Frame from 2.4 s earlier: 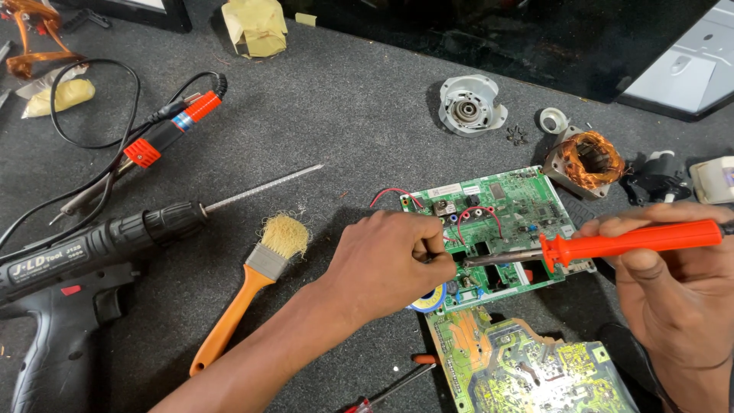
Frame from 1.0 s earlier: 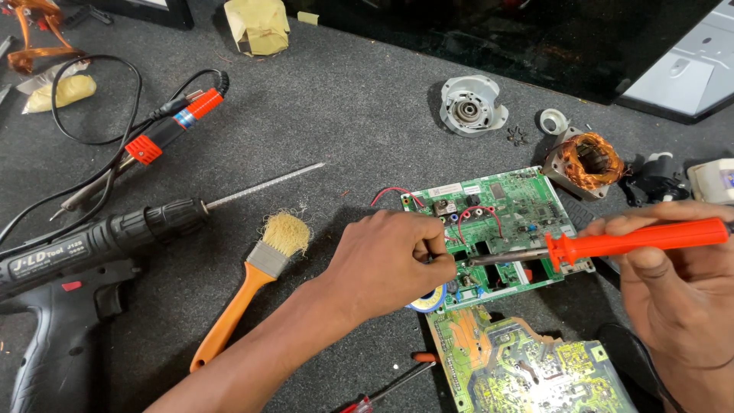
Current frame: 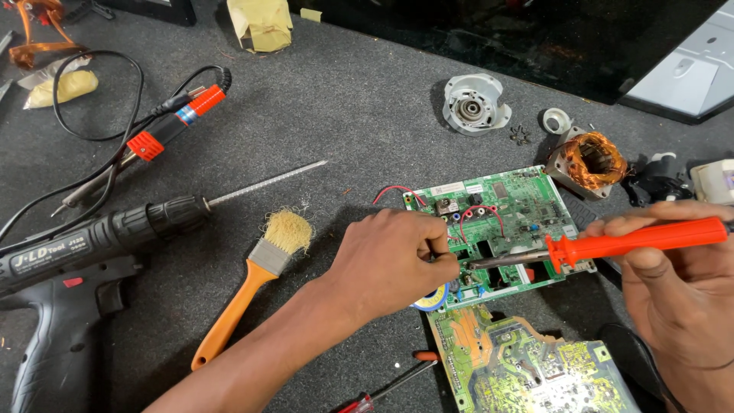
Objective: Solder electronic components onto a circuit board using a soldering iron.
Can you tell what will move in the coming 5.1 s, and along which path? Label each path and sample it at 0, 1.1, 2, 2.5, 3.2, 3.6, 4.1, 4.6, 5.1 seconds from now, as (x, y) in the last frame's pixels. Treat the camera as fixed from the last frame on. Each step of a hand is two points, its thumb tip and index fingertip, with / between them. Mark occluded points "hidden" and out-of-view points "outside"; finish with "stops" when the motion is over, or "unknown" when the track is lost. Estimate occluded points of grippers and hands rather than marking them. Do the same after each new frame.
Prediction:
orange-handled soldering iron: (600, 248) (604, 248) (599, 246) (607, 244) (669, 203) (677, 192) (657, 187) (645, 187) (642, 188)
left hand: (442, 261)/(428, 272) (441, 262)/(431, 271) (439, 262)/(431, 271) (441, 261)/(430, 271) (401, 216)/(400, 219) (405, 211)/(387, 219) (410, 184)/(376, 214) (424, 182)/(404, 189) (474, 265)/(480, 265)
right hand: (644, 253)/(664, 214) (649, 256)/(671, 218) (643, 253)/(662, 218) (649, 251)/(672, 215) outside outside (721, 197)/(706, 191) (706, 197)/(691, 194) (704, 196)/(689, 193)

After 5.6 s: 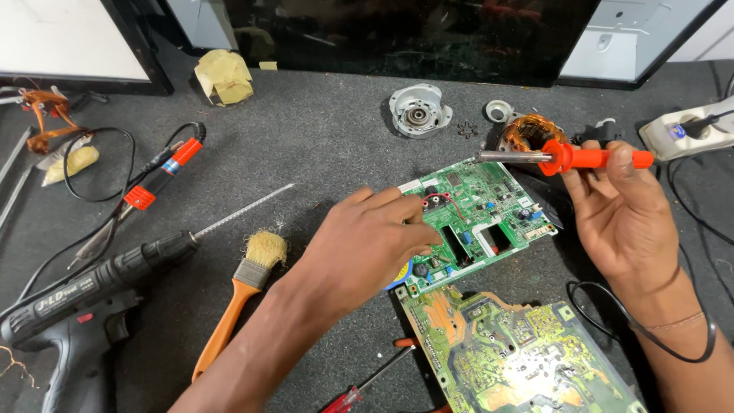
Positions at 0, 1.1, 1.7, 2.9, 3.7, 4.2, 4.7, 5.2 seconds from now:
orange-handled soldering iron: (568, 157) (564, 160) (561, 163) (545, 182) (544, 181) (544, 181) (568, 164) (568, 163)
bright green circuit board with red wires: (461, 224) (461, 224) (461, 224) (461, 224) (461, 219) (458, 201) (452, 179) (459, 190)
left hand: (421, 251)/(434, 247) (427, 244)/(432, 254) (418, 235)/(415, 241) (443, 264)/(420, 232) (434, 295)/(425, 243) (414, 260)/(424, 237) (399, 225)/(410, 193) (410, 230)/(419, 219)
right hand: (623, 152)/(612, 150) (617, 152)/(605, 152) (611, 154)/(605, 153) (592, 171)/(591, 151) (591, 169)/(589, 154) (592, 168)/(590, 150) (622, 154)/(617, 142) (623, 152)/(620, 141)

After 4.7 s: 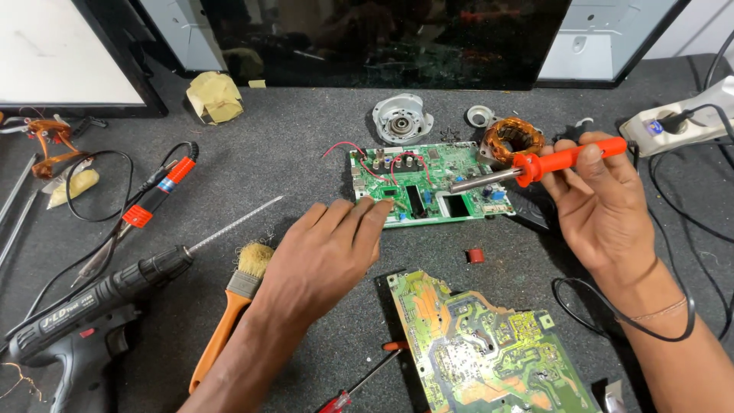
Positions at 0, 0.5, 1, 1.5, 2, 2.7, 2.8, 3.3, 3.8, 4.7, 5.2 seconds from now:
bright green circuit board with red wires: (429, 185) (435, 196) (436, 222) stops
left hand: (378, 232)/(386, 200) (387, 236)/(394, 225) (406, 294)/(394, 272) (391, 249)/(390, 251) (396, 252)/(388, 263) (400, 255)/(401, 259) (400, 254)/(401, 259) (402, 257)/(408, 259) (401, 256)/(403, 260) (395, 254)/(403, 256) (402, 261)/(406, 260)
right hand: (588, 153)/(584, 142) (590, 151)/(588, 140) (585, 153)/(583, 142) (582, 153)/(577, 143) (580, 154)/(578, 141) (577, 155)/(575, 143) stops

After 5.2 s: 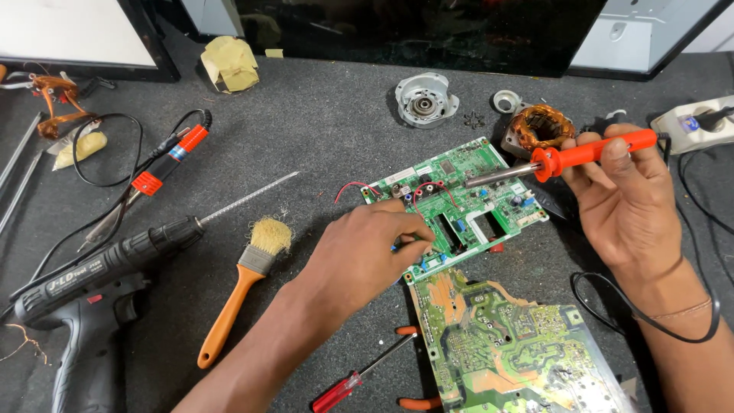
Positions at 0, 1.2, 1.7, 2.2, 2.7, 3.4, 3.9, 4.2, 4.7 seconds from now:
left hand: (424, 245)/(427, 245) (427, 228)/(414, 240) (429, 225)/(439, 214) (415, 222)/(440, 218) (415, 222)/(427, 217) (407, 219)/(425, 208) (411, 222)/(423, 219) (416, 228)/(426, 214) (426, 229)/(430, 223)

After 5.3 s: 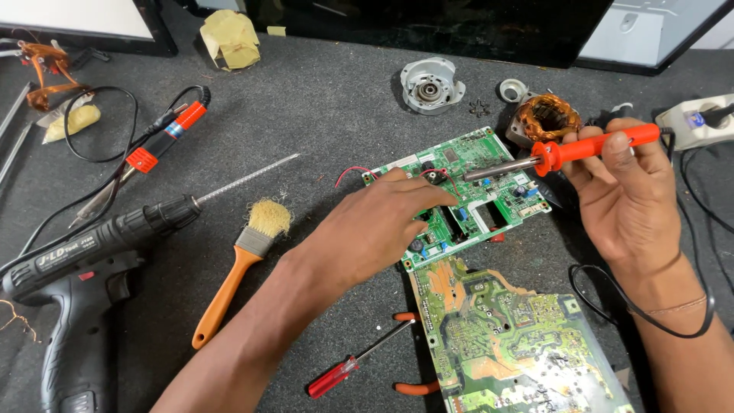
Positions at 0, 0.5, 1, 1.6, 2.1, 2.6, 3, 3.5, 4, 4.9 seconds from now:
left hand: (424, 231)/(452, 203) (429, 223)/(452, 193) (405, 218)/(442, 202) (419, 217)/(437, 220) (412, 193)/(412, 197) (375, 209)/(336, 234) (321, 224)/(329, 200) (384, 176)/(388, 179) (351, 147)/(370, 160) (390, 187)/(400, 165)

